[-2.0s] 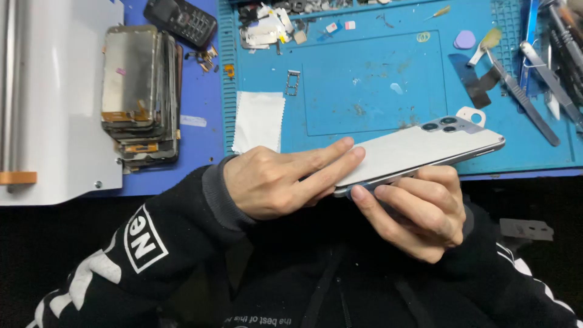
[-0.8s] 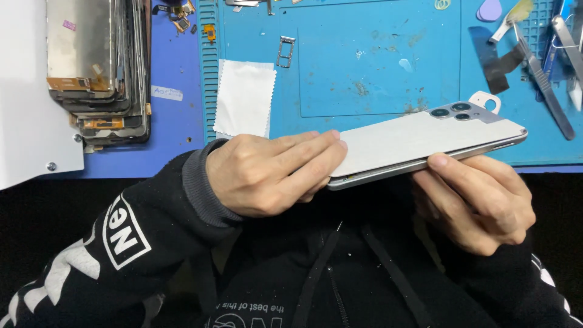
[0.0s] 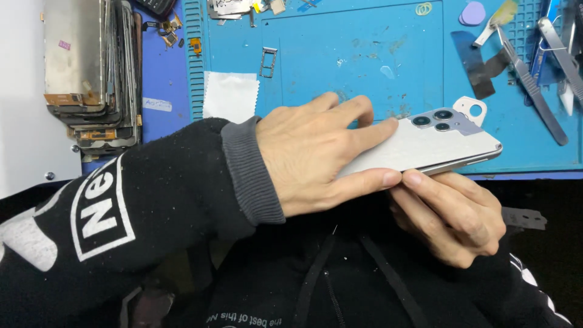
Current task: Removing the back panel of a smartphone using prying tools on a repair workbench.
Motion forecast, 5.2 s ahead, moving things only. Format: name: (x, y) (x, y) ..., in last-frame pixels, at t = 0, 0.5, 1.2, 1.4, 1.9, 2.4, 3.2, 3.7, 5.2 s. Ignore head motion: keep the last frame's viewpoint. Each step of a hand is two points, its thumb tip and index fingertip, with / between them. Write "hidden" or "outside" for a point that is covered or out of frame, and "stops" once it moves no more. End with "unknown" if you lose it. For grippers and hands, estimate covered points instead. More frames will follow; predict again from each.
white smartphone: (407, 149) (404, 138) (402, 139) (392, 147) (377, 151) (378, 150) (380, 147) (377, 149) (365, 149)
thin dark translucent plastic pry sheet: hidden hidden (439, 193) (455, 188) (447, 198) (469, 195) (446, 207) (454, 184) (450, 211)
left hand: (390, 182)/(387, 126) (391, 155)/(375, 125) (383, 159)/(374, 133) (377, 180)/(376, 139) (368, 191)/(392, 158) (371, 177)/(401, 121) (361, 185)/(396, 122) (367, 186)/(401, 129) (404, 170)/(434, 122)
right hand: (397, 179)/(399, 179) (396, 173)/(394, 173) (433, 196)/(453, 188) (466, 176)/(473, 177) (452, 198)/(452, 191) (469, 199)/(492, 192) (454, 211)/(459, 219) (468, 191)/(457, 185) (454, 204)/(458, 195)

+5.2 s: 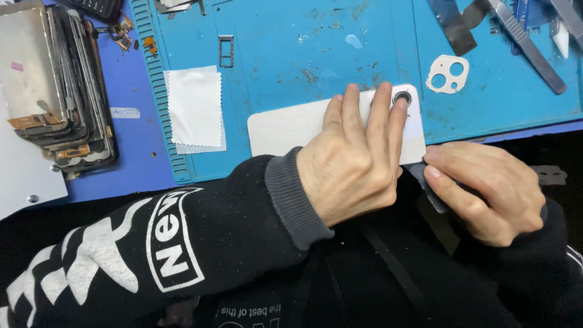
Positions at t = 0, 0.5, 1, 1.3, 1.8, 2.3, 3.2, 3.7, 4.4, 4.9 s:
white smartphone: (335, 132) (329, 135) (332, 134) (332, 135) (337, 141) (329, 139) (328, 142) (325, 138) (345, 137) (353, 142)
thin dark translucent plastic pry sheet: (426, 182) (441, 173) (446, 170) (442, 166) (440, 175) (433, 170) (432, 165) (426, 164) (429, 146) (433, 144)
left hand: (377, 148)/(397, 95) (377, 159)/(386, 103) (377, 160)/(389, 105) (378, 164)/(388, 107) (387, 189)/(379, 90) (383, 171)/(374, 91) (374, 174)/(375, 102) (399, 160)/(423, 114) (396, 153)/(422, 104) (389, 159)/(467, 104)
right hand: (431, 175)/(430, 165) (443, 161)/(429, 160) (433, 160)/(426, 147) (421, 173)/(452, 123) (408, 170)/(427, 134) (405, 172)/(431, 145) (406, 172)/(426, 141) (415, 175)/(413, 146) (427, 135)/(422, 153) (444, 135)/(431, 143)

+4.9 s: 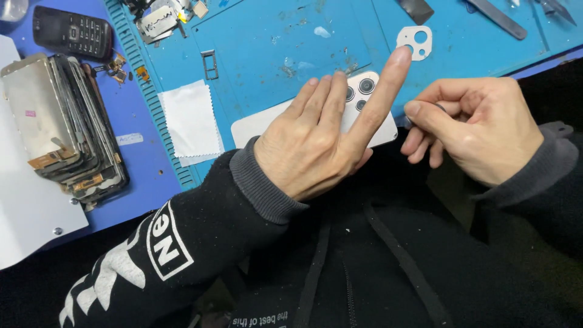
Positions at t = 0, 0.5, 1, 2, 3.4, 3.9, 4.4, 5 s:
thin dark translucent plastic pry sheet: (407, 119) (413, 113) (416, 111) (418, 105) (425, 96) (424, 95) (427, 90) (428, 90)
left hand: (361, 140)/(398, 66) (360, 142)/(408, 73) (358, 145)/(411, 74) (361, 149)/(404, 82) (365, 140)/(404, 88) (367, 156)/(407, 89) (366, 155)/(402, 91) (361, 158)/(395, 91)
right hand: (414, 108)/(406, 119) (401, 109)/(395, 122) (408, 106)/(399, 119) (393, 103)/(390, 123) (401, 95)/(395, 115) (394, 107)/(396, 110) (399, 98)/(397, 105) (403, 98)/(399, 106)

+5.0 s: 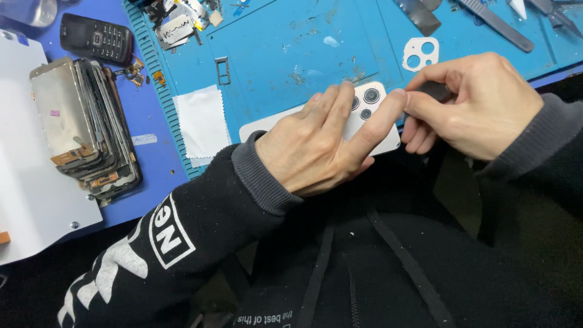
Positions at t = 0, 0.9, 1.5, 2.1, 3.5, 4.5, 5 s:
white smartphone: (321, 133) (320, 135) (320, 136) (318, 138) (317, 140) (309, 139) (306, 140)
thin dark translucent plastic pry sheet: (432, 93) (438, 99) (439, 88) (426, 85) (407, 97) (403, 89) (396, 92)
left hand: (365, 157)/(397, 89) (371, 158)/(400, 90) (367, 157)/(397, 90) (364, 162)/(396, 92) (379, 178)/(383, 79) (363, 166)/(359, 65) (362, 170)/(349, 64)
right hand: (407, 100)/(403, 109) (408, 105)/(411, 116) (406, 97)/(405, 104) (400, 96)/(398, 102) (396, 85)/(394, 107) (396, 85)/(394, 99) (406, 82)/(401, 92)

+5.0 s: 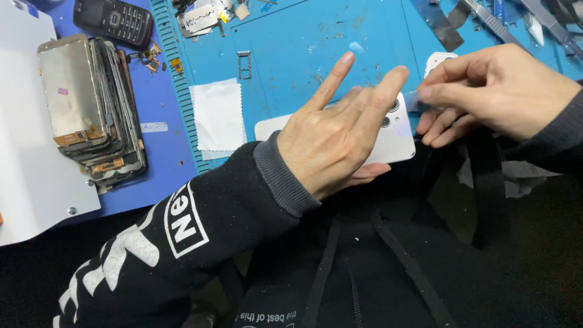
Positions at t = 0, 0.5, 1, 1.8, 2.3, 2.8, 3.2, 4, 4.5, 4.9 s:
thin dark translucent plastic pry sheet: (416, 100) (443, 88) (446, 80) (444, 77) (448, 73) (442, 83) (437, 81) (425, 68) (453, 95) (442, 108)
left hand: (385, 172)/(395, 66) (381, 173)/(400, 70) (381, 173)/(400, 72) (382, 175)/(400, 74) (383, 175)/(398, 74) (380, 174)/(397, 75) (380, 174)/(397, 74) (363, 179)/(376, 73) (321, 176)/(348, 95) (324, 176)/(343, 88)
right hand: (429, 91)/(420, 100) (414, 88)/(413, 103) (409, 85)/(411, 96) (406, 85)/(410, 93) (410, 85)/(412, 94) (403, 84)/(413, 99) (400, 86)/(408, 92) (399, 90)/(405, 88) (424, 124)/(425, 117) (412, 121)/(412, 115)

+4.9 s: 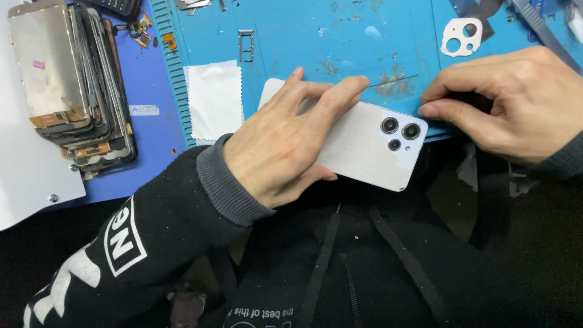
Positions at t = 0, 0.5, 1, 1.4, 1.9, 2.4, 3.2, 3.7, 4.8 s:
thin dark translucent plastic pry sheet: (466, 100) (459, 97) (455, 99) (454, 108) hidden hidden hidden hidden hidden
left hand: (328, 174)/(358, 76) (326, 172)/(352, 80) (328, 171)/(353, 79) (330, 172)/(355, 80) (327, 172)/(358, 83) (328, 173)/(362, 82) (330, 172)/(362, 82) (330, 171)/(356, 90) (330, 173)/(350, 88)
right hand: (430, 114)/(430, 106) (426, 114)/(425, 103) (426, 121)/(427, 111) (422, 116)/(421, 109) (413, 115)/(415, 105) (402, 113)/(408, 104) (388, 106)/(392, 98) (376, 102)/(380, 95) (405, 112)/(412, 104)

